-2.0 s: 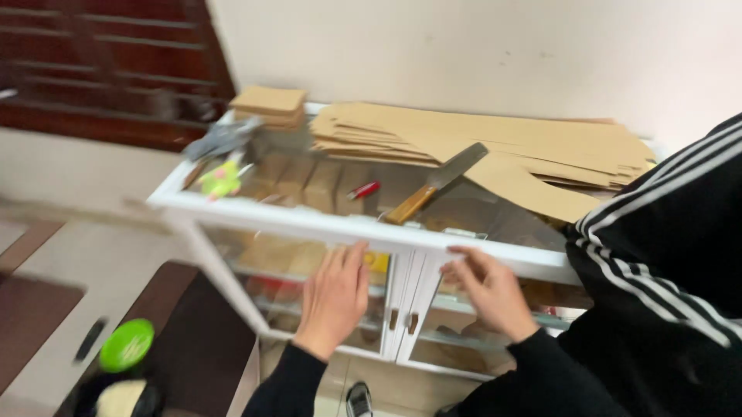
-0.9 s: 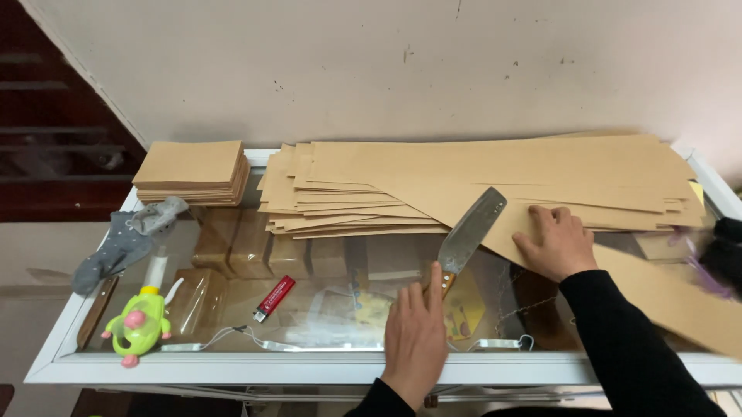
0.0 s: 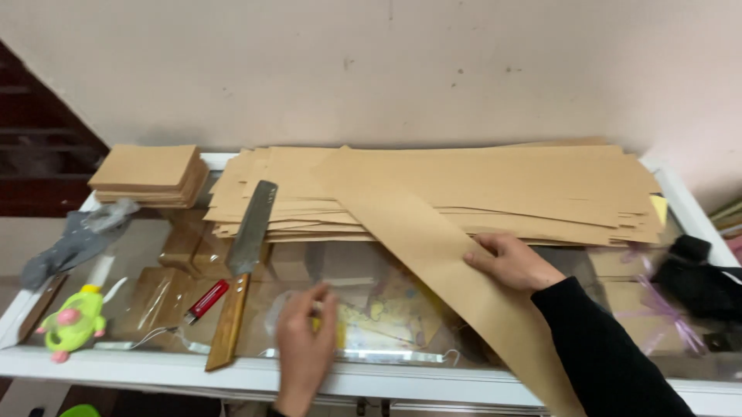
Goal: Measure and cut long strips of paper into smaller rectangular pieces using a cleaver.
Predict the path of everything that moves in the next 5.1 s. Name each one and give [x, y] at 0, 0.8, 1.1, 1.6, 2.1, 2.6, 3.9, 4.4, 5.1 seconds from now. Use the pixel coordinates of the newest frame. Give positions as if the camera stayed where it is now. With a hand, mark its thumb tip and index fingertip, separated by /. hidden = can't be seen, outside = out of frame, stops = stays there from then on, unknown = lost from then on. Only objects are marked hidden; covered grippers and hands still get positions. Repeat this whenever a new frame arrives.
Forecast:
brown paper strip: [452, 266] [343, 272] [316, 272] [389, 296] [396, 298] [391, 296] [393, 296] [416, 305] [437, 305]
left hand: [333, 301]/[329, 288] [176, 206]/[170, 192] [159, 211]/[160, 192] [410, 318]/[421, 285] [457, 328]/[460, 290] [438, 311]/[431, 274] [434, 312]/[430, 274] [428, 316]/[421, 279] [335, 310]/[334, 277]
right hand: [471, 258]/[470, 260] [522, 373]/[512, 370] [522, 319]/[531, 333] [487, 285]/[485, 283] [510, 306]/[497, 319] [500, 308]/[500, 323] [501, 310]/[499, 321] [516, 309]/[522, 324] [538, 310]/[547, 325]

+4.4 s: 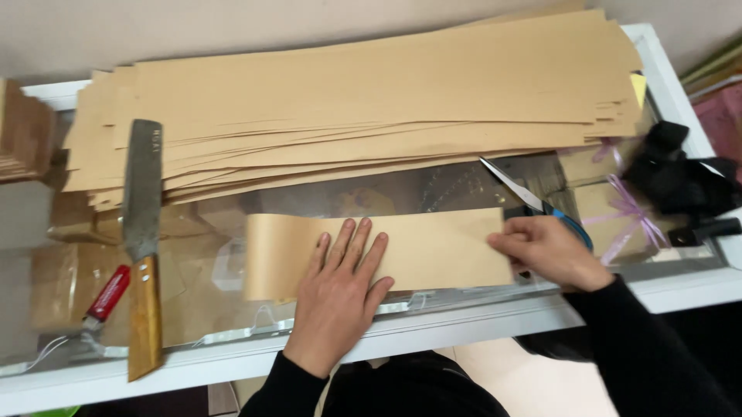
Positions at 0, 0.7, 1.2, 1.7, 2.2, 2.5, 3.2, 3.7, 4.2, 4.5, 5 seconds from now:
red lighter: [107, 297] [107, 297] [107, 297] [107, 297] [107, 297] [61, 290] [239, 253] [240, 202] [234, 270] [227, 307] hidden
brown paper strip: [380, 253] [401, 249] [397, 249] [392, 261] [386, 255] [386, 250] [392, 254] [394, 254] [385, 249] [385, 255] [390, 255]
left hand: [392, 279]/[380, 234] [280, 287]/[273, 244] [277, 288]/[273, 245] [280, 290]/[282, 248] [130, 287]/[102, 261] [79, 301]/[60, 286] [239, 264]/[242, 251] [241, 214]/[237, 208] [231, 287]/[234, 274] [228, 322]/[231, 298] [275, 245]/[250, 222]
right hand: [494, 242]/[500, 257] [517, 236]/[527, 251] [522, 232]/[534, 247] [310, 276]/[305, 250] [272, 295]/[273, 252] [267, 302]/[271, 259] [259, 309]/[267, 259] [261, 308]/[271, 262] [268, 289]/[267, 255] [280, 281]/[279, 242] [342, 267]/[357, 210]

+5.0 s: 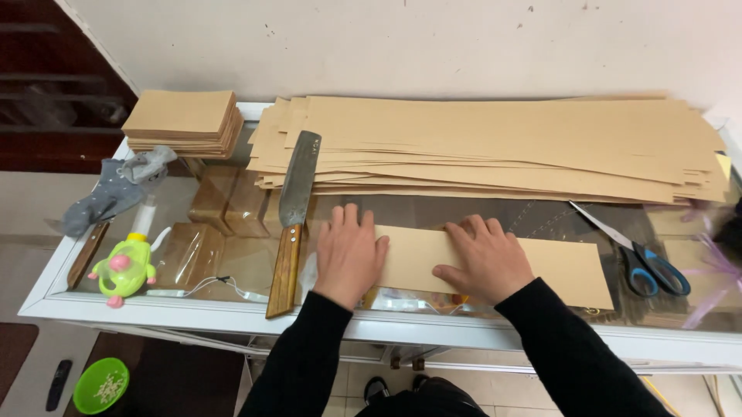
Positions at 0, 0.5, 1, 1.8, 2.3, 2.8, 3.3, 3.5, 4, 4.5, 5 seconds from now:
cleaver with wooden handle: [292, 220] [292, 220] [292, 220] [281, 232] [348, 338] [344, 339] [340, 339] [337, 340] [334, 347] [414, 347] [390, 348]
brown paper strip: [481, 266] [484, 272] [465, 372] [549, 384] [538, 348] [532, 355] [530, 353] [525, 357] [516, 355] [487, 362] [503, 367]
left hand: [385, 242]/[366, 220] [398, 242]/[398, 211] [376, 279]/[385, 282] [276, 273]/[244, 225] [329, 374]/[315, 337] [325, 375]/[313, 338] [321, 377]/[307, 339] [318, 379]/[305, 339] [317, 383]/[301, 346] [399, 372]/[381, 341] [376, 379]/[356, 339]
right hand: [435, 272]/[451, 229] [442, 270]/[453, 217] [451, 358]/[451, 355] [563, 383]/[543, 384] [561, 354]/[543, 358] [553, 354]/[537, 360] [550, 355]/[533, 361] [546, 355]/[532, 361] [537, 359]/[522, 359] [509, 387]/[503, 382] [525, 381]/[515, 375]

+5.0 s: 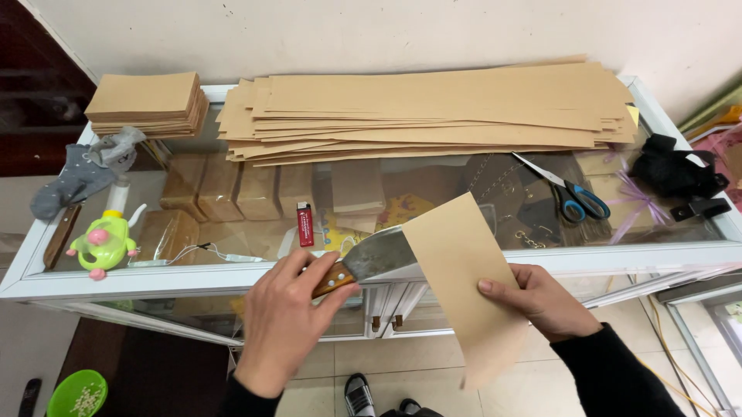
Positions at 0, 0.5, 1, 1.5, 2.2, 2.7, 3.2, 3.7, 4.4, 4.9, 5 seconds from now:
cleaver with wooden handle: [365, 262] [359, 271] [341, 267] [377, 258] [384, 257] [337, 269] [367, 262] [255, 221] [254, 201] stops
brown paper strip: [466, 284] [456, 285] [485, 283] [447, 281] [453, 296] [462, 298] [443, 299] [460, 275] [442, 159] [409, 192] [385, 196]
left hand: [355, 287]/[335, 258] [346, 299]/[329, 269] [325, 292]/[311, 261] [366, 282]/[349, 252] [377, 283]/[363, 250] [322, 297]/[309, 264] [352, 285]/[341, 250] [250, 249]/[227, 228] [324, 219]/[310, 200] [334, 182]/[327, 190] [312, 181]/[303, 187]
right hand: [485, 288]/[478, 291] [473, 289]/[467, 292] [502, 289]/[494, 293] [467, 293]/[458, 295] [468, 301]/[458, 300] [478, 299]/[471, 302] [467, 309]/[463, 314] [475, 274]/[465, 254] [453, 168]/[442, 162] [473, 202]/[484, 205] [487, 218]/[496, 222]

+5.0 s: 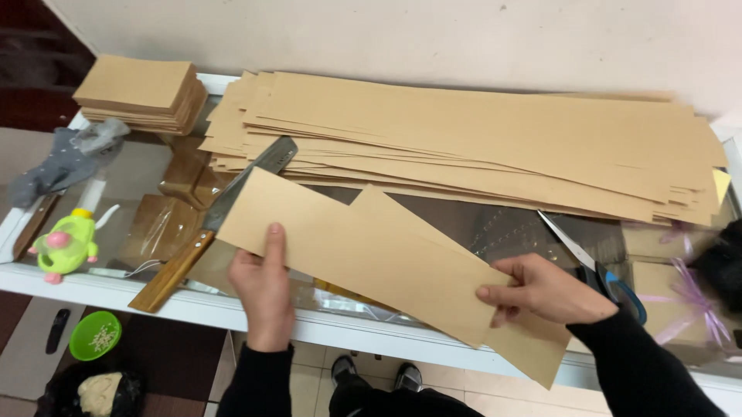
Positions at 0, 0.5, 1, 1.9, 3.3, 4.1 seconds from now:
red lighter: [284, 263] [284, 263] [284, 263] [284, 263] [284, 263] [301, 256]
brown paper strip: [359, 255] [421, 266] [426, 273] [428, 273] [430, 267] [419, 270]
left hand: [275, 229]/[271, 229] [416, 296]/[430, 246] [481, 334]/[456, 269] [385, 275]/[388, 235] [381, 277]/[385, 242] [305, 269]/[290, 233]
right hand: [480, 301]/[490, 308] [483, 283]/[480, 296] [485, 271]/[482, 295] [485, 283]/[487, 298] [489, 271]/[506, 284] [368, 280]/[374, 251]

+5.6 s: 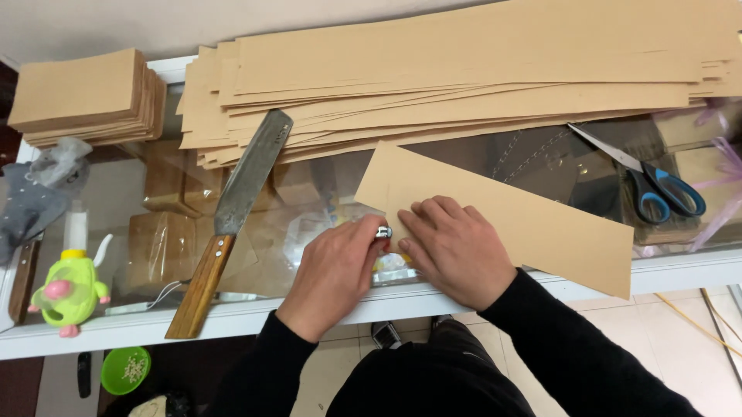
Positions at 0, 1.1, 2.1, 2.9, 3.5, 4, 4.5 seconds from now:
cleaver with wooden handle: [228, 224] [228, 224] [228, 224] [305, 250] [338, 256] [375, 249] [416, 239]
red lighter: [381, 234] [341, 268] [346, 283] [346, 283] [346, 283] hidden hidden
brown paper strip: [452, 228] [461, 243] [447, 288] [537, 244] [535, 243] [508, 246] [502, 260]
left hand: [380, 245]/[385, 235] [346, 260]/[331, 226] [337, 270]/[334, 256] [300, 289]/[279, 253] [330, 292]/[314, 258] [368, 277]/[354, 248] [406, 267]/[394, 236]
right hand: [403, 242]/[402, 216] [451, 219]/[455, 203] [462, 301]/[460, 302] [551, 251]/[536, 259] [550, 249]/[537, 257] [520, 260]/[514, 264] [513, 276]/[504, 269]

